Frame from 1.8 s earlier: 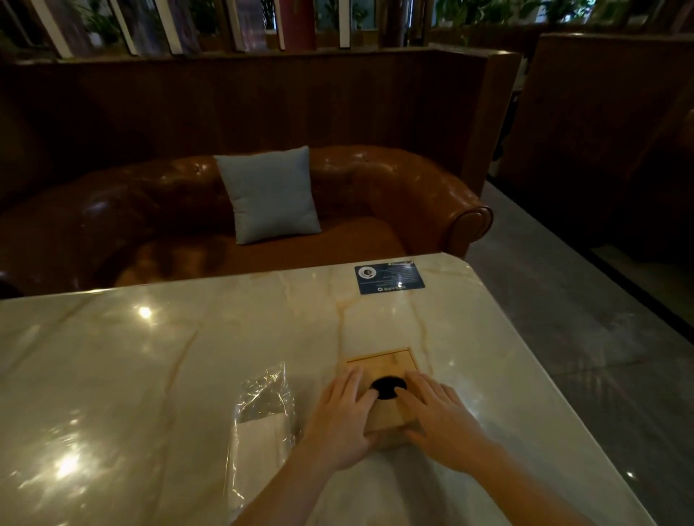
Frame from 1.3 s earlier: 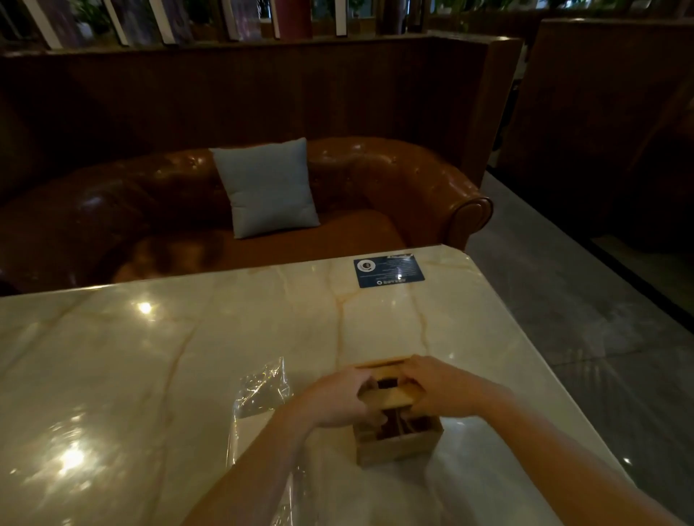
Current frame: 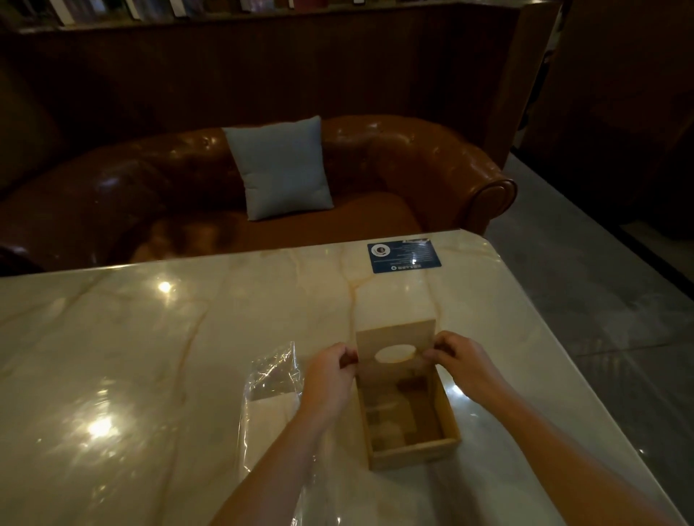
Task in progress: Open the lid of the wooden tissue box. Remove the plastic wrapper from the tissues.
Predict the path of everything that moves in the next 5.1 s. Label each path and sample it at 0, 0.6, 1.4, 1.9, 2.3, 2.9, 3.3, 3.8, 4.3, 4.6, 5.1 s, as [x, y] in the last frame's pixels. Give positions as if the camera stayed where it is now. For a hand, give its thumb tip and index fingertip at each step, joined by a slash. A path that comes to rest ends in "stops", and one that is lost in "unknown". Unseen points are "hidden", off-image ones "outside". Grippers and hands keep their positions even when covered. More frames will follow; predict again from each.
stack of white tissues: [269, 426] [269, 426] [271, 442] [270, 436] [243, 434] [198, 464] [194, 460] [178, 467] [134, 487] [133, 507] [134, 502]
clear plastic wrapper: [271, 418] [271, 418] [272, 432] [272, 429] [262, 440] [244, 460] [237, 462] [232, 460] [215, 470] stops
left hand: [358, 368]/[364, 361] [348, 361]/[340, 352] [278, 438]/[259, 401] [310, 498]/[281, 461] [234, 457]/[236, 457] [132, 514]/[135, 502] [229, 459]/[200, 427] [199, 466]/[180, 430] [94, 510]/[88, 476] outside [159, 499]/[154, 461]
right hand: [425, 351]/[424, 355] [424, 350]/[429, 356] [302, 439]/[297, 401] [302, 458]/[303, 413] [303, 456]/[304, 415] [308, 452]/[301, 418] [256, 478]/[254, 430] [251, 504]/[255, 454] [271, 497]/[260, 443] [283, 467]/[271, 441] [253, 474]/[260, 428]

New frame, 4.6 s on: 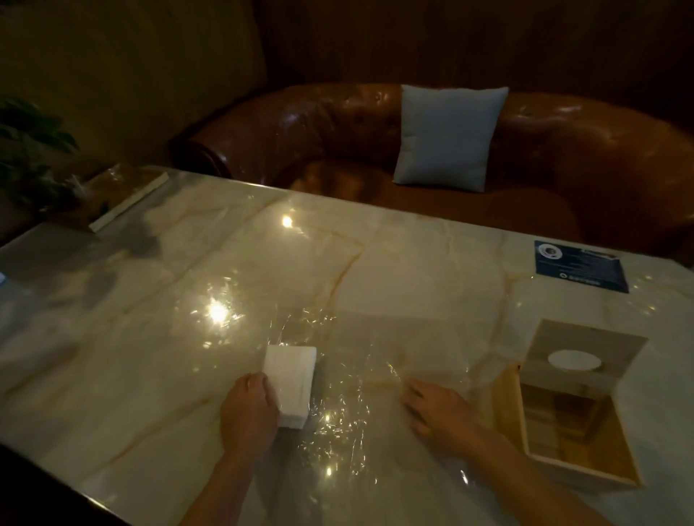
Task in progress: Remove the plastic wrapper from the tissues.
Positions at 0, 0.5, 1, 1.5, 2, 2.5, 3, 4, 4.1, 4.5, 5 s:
stack of white tissues: [288, 384] [290, 381] [398, 472] [413, 472] [411, 469] [408, 470] [408, 470] [405, 412] [403, 405] [388, 430] [388, 427]
clear plastic wrapper: [352, 393] [353, 392] [383, 404] [385, 407] [394, 400] [391, 403] [397, 411] [394, 378] [393, 374] [385, 409] [385, 408]
left hand: [264, 389]/[263, 388] [310, 388]/[309, 357] outside/[398, 509] outside/[425, 512] outside/[426, 501] [337, 454]/[328, 419] [312, 459]/[307, 457] [316, 394]/[314, 405] [310, 381]/[308, 393] [299, 451]/[297, 456] [309, 428]/[311, 440]
right hand: [407, 415]/[398, 388] [379, 407]/[390, 373] [384, 371]/[383, 337] [394, 381]/[393, 350] [445, 450]/[435, 417] [460, 456]/[491, 440] [451, 497]/[474, 516] [469, 422]/[476, 438] [469, 415]/[478, 430] [451, 503]/[453, 512] [449, 461]/[446, 473]

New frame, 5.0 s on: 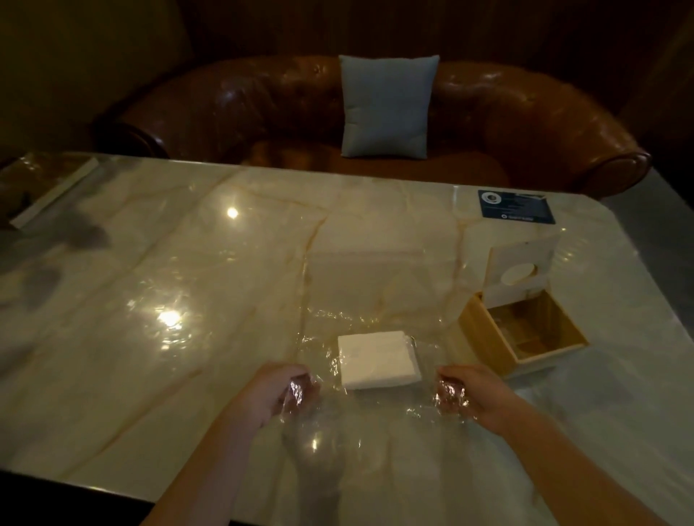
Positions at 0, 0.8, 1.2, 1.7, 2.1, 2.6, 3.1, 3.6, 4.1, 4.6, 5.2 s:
stack of white tissues: [378, 360] [377, 325] [375, 359] [378, 325] [375, 303] [370, 315] [369, 321] [374, 322] [370, 338] [366, 338] [371, 350]
clear plastic wrapper: [375, 342] [377, 327] [375, 360] [374, 320] [377, 300] [368, 357] [369, 360] [371, 362] [338, 364] [324, 349] [328, 353]
left hand: [308, 374]/[312, 383] [298, 333]/[305, 337] [297, 380]/[299, 385] [297, 318]/[308, 325] [296, 296]/[300, 299] [291, 367]/[294, 375] [296, 353]/[286, 339] [366, 373]/[357, 324] [313, 348]/[347, 321] [350, 340]/[334, 318] [334, 369]/[337, 331]
right hand: [435, 374]/[435, 382] [446, 345]/[447, 350] [432, 386]/[435, 395] [436, 315]/[441, 321] [441, 291]/[444, 297] [432, 378]/[437, 388] [436, 357]/[442, 364] [405, 369]/[422, 341] [371, 427]/[374, 407] [421, 324]/[435, 314] [421, 351]/[420, 351]

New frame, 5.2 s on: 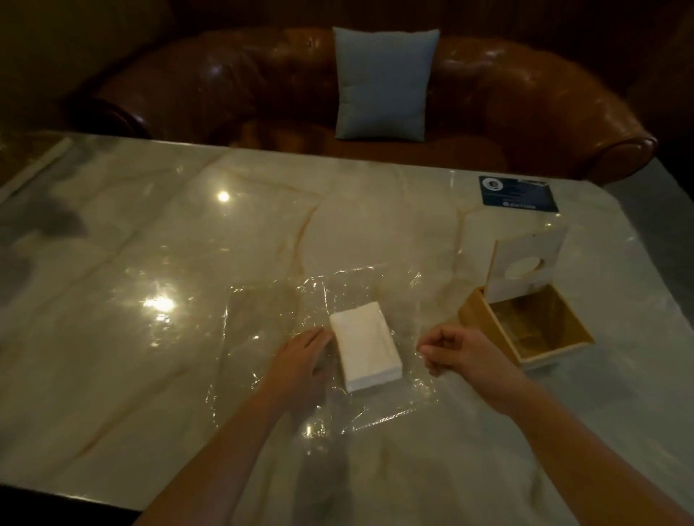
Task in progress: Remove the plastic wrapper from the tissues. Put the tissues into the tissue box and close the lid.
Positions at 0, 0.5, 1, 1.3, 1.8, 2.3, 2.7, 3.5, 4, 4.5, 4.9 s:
stack of white tissues: [365, 346] [367, 350] [368, 351] [369, 350] [408, 287] [416, 302] [423, 334] [439, 325] [464, 309] [534, 315] [530, 318]
clear plastic wrapper: [320, 352] [321, 356] [320, 356] [321, 358] [301, 348] [288, 351] [292, 360] stops
left hand: [327, 367]/[330, 326] [332, 367]/[331, 327] [337, 354]/[329, 326] [335, 352]/[332, 327] [332, 370]/[328, 347] [330, 312]/[334, 315] [382, 277]/[399, 305] [421, 307]/[416, 300] [445, 294]/[444, 292] [523, 301]/[519, 299] [517, 307]/[516, 300]
right hand: [419, 351]/[419, 351] [395, 348]/[395, 338] [373, 340]/[374, 337] [373, 344]/[373, 339] [417, 278]/[415, 279] [427, 293]/[416, 293] [425, 324]/[412, 319] [451, 308]/[438, 306] [498, 290]/[489, 292] [569, 290]/[560, 288] [557, 294]/[556, 302]

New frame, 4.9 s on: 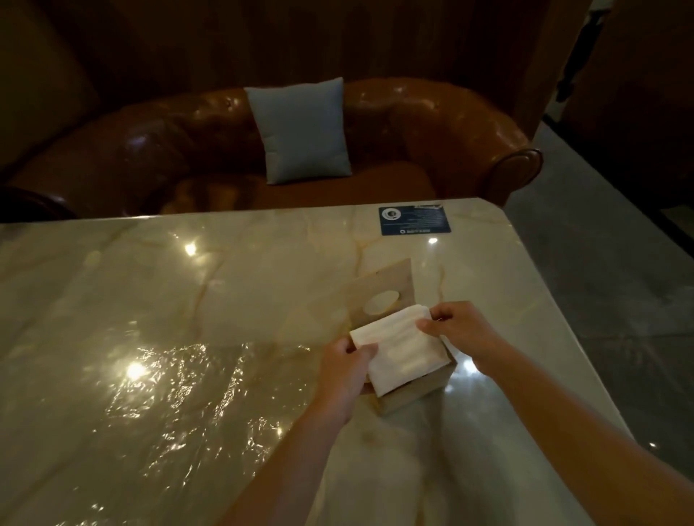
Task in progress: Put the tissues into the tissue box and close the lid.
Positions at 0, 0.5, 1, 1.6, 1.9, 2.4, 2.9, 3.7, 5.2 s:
stack of white tissues: [400, 349] [399, 355] [395, 360] [406, 363] [405, 367] [403, 368] [399, 363] [399, 362] hidden
left hand: [374, 343]/[376, 336] [366, 346]/[357, 345] [371, 355]/[363, 351] [392, 391]/[389, 369] [386, 364]/[381, 366] [393, 365]/[380, 363] [382, 367]/[371, 370] [362, 329]/[362, 313] [396, 368]/[375, 322]
right hand: [417, 323]/[422, 329] [412, 331]/[420, 333] [419, 338]/[414, 332] [422, 343]/[420, 326] [406, 358]/[406, 352] [404, 360]/[408, 354] [410, 363]/[420, 359] [414, 305]/[412, 289] [411, 347]/[404, 315]

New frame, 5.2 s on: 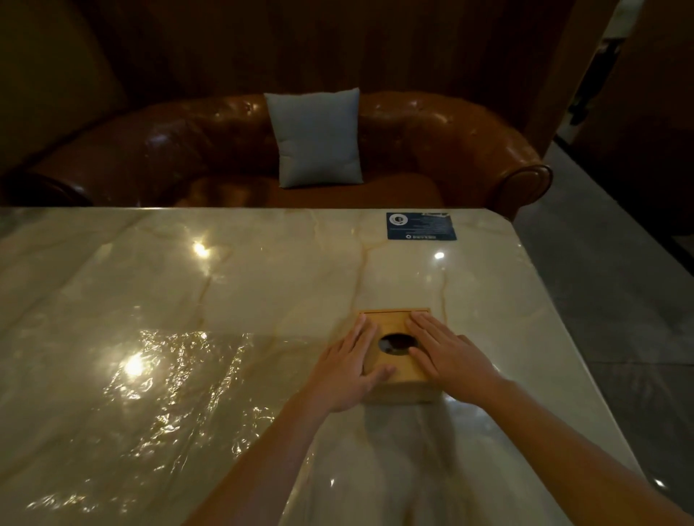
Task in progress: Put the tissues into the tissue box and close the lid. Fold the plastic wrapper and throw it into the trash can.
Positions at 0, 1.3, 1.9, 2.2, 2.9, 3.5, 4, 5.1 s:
wooden tissue box with hinged lid: [398, 358] [394, 355] [391, 352] [387, 341] [409, 341] stops
clear plastic wrapper: [184, 418] [211, 419] [207, 458] [218, 461] [231, 459] [237, 450] [241, 441] [234, 361]
left hand: [393, 365]/[375, 319] [189, 466]/[183, 424] outside/[278, 514] [290, 522]/[292, 489] [160, 468]/[132, 444] [146, 447]/[138, 439] [159, 446]/[152, 433] [138, 404]/[156, 391]
right hand: [410, 345]/[405, 314] [248, 443]/[261, 396] [234, 426]/[235, 382] [230, 436]/[215, 392] [278, 417]/[310, 377] [300, 393]/[300, 392] [304, 386]/[305, 393] [301, 327]/[294, 325]

